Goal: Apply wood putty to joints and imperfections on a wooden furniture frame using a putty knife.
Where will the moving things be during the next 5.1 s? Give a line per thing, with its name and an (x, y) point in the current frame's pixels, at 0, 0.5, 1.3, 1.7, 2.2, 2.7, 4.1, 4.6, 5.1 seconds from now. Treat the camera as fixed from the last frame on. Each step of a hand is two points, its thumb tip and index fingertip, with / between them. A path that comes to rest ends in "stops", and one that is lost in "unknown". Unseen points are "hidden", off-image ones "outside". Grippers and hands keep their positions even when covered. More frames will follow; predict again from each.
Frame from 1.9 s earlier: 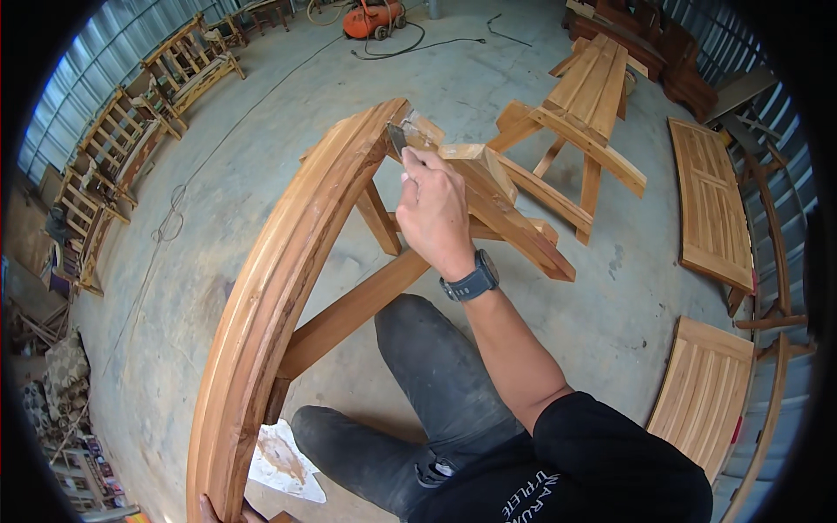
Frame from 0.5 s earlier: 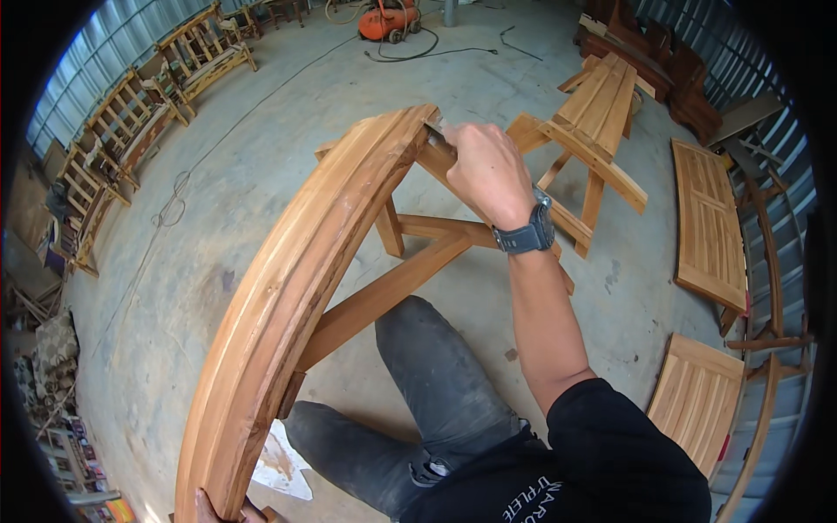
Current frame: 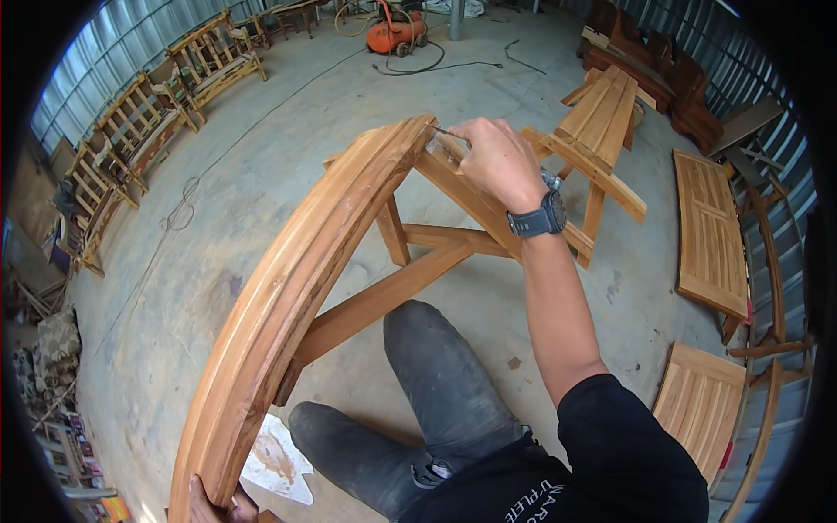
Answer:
metal putty knife: (460, 139) (471, 153) (452, 183) (461, 159) (472, 165) (472, 139) (487, 107) (488, 105) (478, 91)
long wooden bench with dark-streaked seat: (277, 303) (273, 305) (294, 299) (303, 301) (309, 300) (300, 300) (290, 296) (294, 291) (300, 292)
left hand: (228, 472)/(194, 475) (226, 471)/(191, 474) (236, 486)/(203, 487) (258, 498)/(208, 494) (262, 498)/(206, 496) (275, 510)/(205, 493) (221, 473)/(198, 477) (222, 473)/(198, 478) (229, 478)/(200, 481)
right hand: (477, 156)/(453, 135) (475, 167)/(464, 145) (457, 193)/(452, 167) (477, 178)/(469, 155) (489, 174)/(476, 151) (500, 160)/(474, 134) (480, 134)/(475, 139) (478, 129)/(475, 133) (474, 139)/(475, 149)

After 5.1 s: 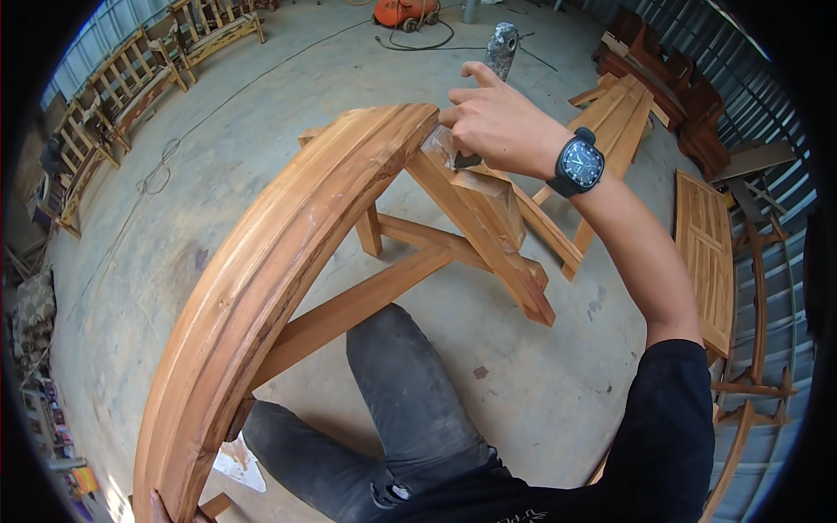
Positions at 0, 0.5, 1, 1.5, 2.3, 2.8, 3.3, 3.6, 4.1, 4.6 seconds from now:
metal putty knife: (492, 78) (531, 106) (512, 114) (502, 106) (510, 108) (508, 97) (510, 88) (493, 105) (496, 108) (581, 226)
long wooden bench with dark-streaked seat: (256, 290) (251, 285) (246, 290) (241, 293) (241, 293) (241, 287) (240, 287) (242, 284) (240, 289) (264, 288)
right hand: (477, 135)/(476, 147) (491, 137)/(490, 142) (463, 133)/(463, 131) (464, 122)/(464, 117) (472, 121)/(472, 115) (471, 123)/(469, 121) (471, 121)/(471, 118) (456, 127)/(455, 125) (466, 123)/(472, 124) (568, 226)/(560, 205)

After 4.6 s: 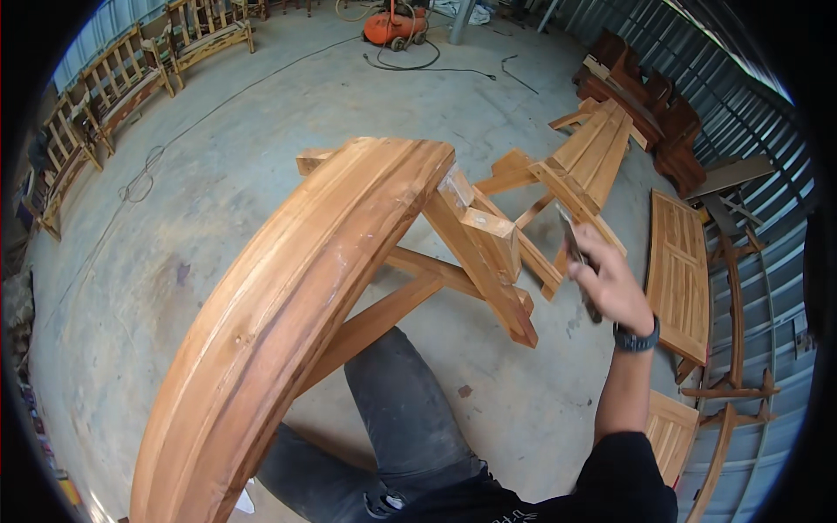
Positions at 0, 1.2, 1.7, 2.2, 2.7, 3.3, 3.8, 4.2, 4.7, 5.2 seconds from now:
metal putty knife: (578, 261) (519, 243) (511, 245) (511, 226) (515, 229) (518, 252) (489, 322) (381, 466) (322, 467) (248, 464)
long wooden bench with dark-streaked seat: (267, 316) (259, 326) (272, 325) (264, 329) (261, 328) (251, 342) (226, 374) (196, 461) (178, 519) outside
left hand: outside outside outside outside outside outside outside (187, 509)/(164, 519) outside/(166, 522) outside
right hand: (567, 262)/(559, 241) (535, 253)/(516, 235) (518, 258)/(491, 230) (530, 232)/(504, 211) (526, 247)/(497, 221) (507, 264)/(478, 248) (475, 338)/(443, 333) (390, 467)/(370, 458) (328, 478)/(310, 462) (259, 466)/(251, 461)

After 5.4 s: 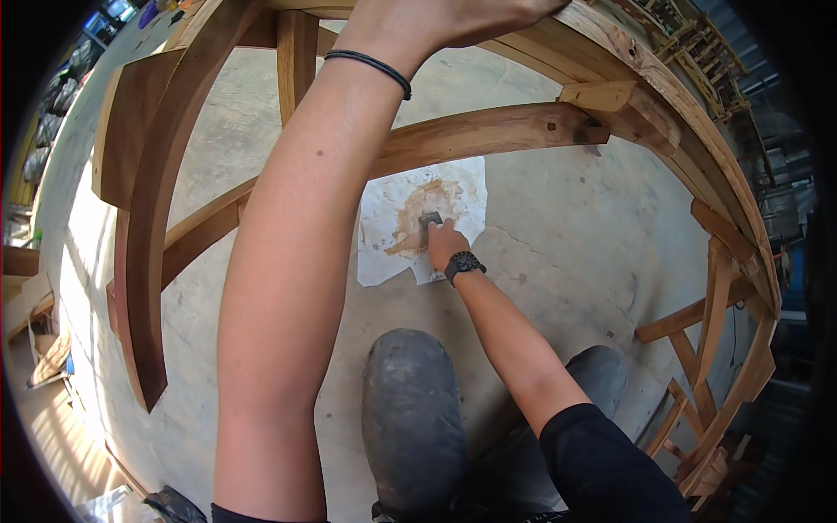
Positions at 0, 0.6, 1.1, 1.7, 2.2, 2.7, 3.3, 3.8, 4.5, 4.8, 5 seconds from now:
metal putty knife: (433, 225) (481, 266) (512, 277) (568, 296) (728, 360) (732, 316) (726, 264) (736, 277) (741, 279) (741, 283) (743, 296)
long wooden bench with dark-streaked seat: (562, 52) (582, 50) (533, 65) (610, 72) (649, 165) (630, 152) (631, 150) (626, 145) (621, 144) stops
left hand: outside outside outside outside/(456, 4) outside/(388, 10) outside/(376, 1) outside outside stops
right hand: (433, 237)/(432, 227) (475, 258)/(464, 257) (432, 236)/(436, 236) (580, 279)/(556, 284) (733, 355)/(733, 327) (720, 317)/(745, 296) (708, 283)/(736, 249) (728, 301)/(741, 258) (728, 297)/(747, 264) (728, 299)/(748, 269) (733, 307)/(750, 278)

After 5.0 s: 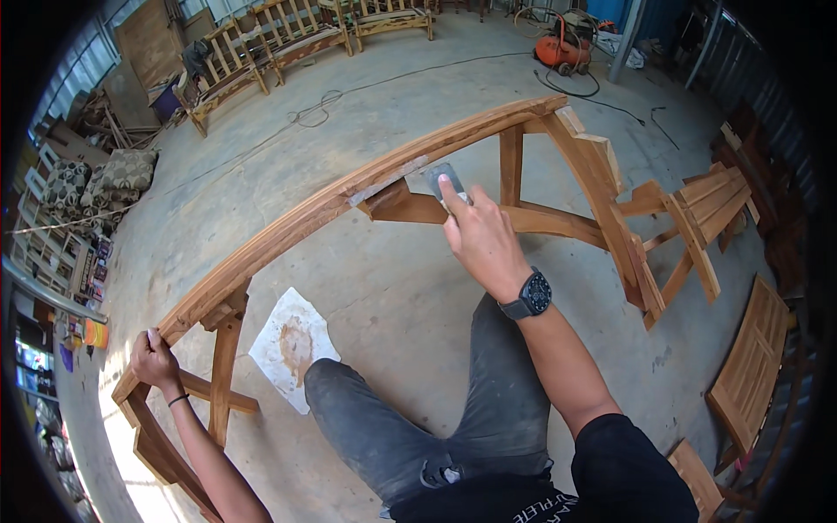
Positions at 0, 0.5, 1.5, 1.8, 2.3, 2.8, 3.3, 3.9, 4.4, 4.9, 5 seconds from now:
metal putty knife: (452, 195) (482, 192) (392, 270) (478, 231) (538, 290) (446, 296) (347, 269) (362, 275) (332, 329) (312, 324) (302, 327)
long wooden bench with dark-streaked seat: (303, 218) (307, 220) (313, 221) (323, 211) (346, 198) (317, 224) (305, 240) (300, 235) (279, 245) (258, 257) (259, 257)
right hand: (452, 216)/(442, 176) (470, 183)/(465, 150) (378, 230)/(381, 217) (447, 197)/(442, 190) (516, 263)/(506, 225) (431, 300)/(418, 251) (349, 286)/(331, 238) (344, 270)/(358, 226) (306, 295)/(325, 266) (288, 289)/(306, 286) (279, 295)/(298, 288)

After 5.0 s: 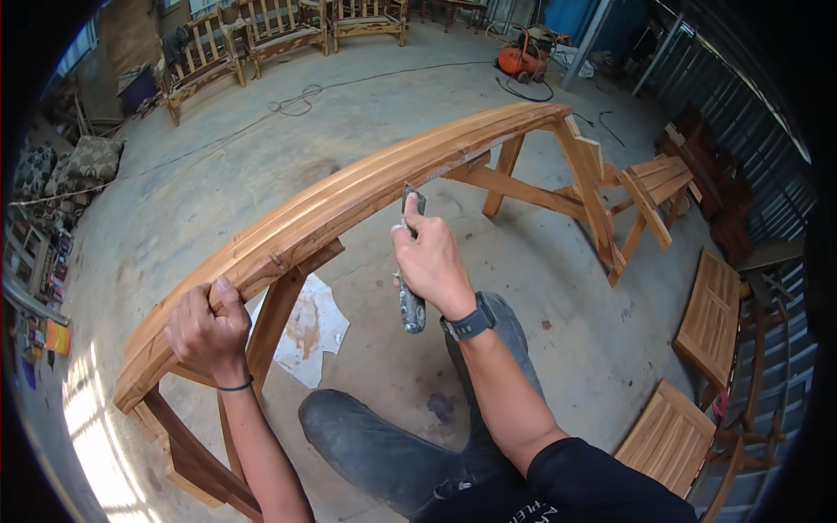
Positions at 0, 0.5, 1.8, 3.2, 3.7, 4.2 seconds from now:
metal putty knife: (411, 259) (449, 262) (320, 293) (318, 289) (332, 291) (338, 283)
long wooden bench with dark-streaked seat: (364, 196) (315, 220) (271, 250) (270, 253) stops
left hand: (218, 278)/(209, 292) (209, 289)/(211, 293) (174, 290)/(180, 309) stops
right hand: (398, 226)/(399, 227) (424, 227)/(423, 200) (327, 304)/(293, 269) (332, 300)/(297, 278) (326, 282)/(314, 262) (338, 289)/(327, 271)

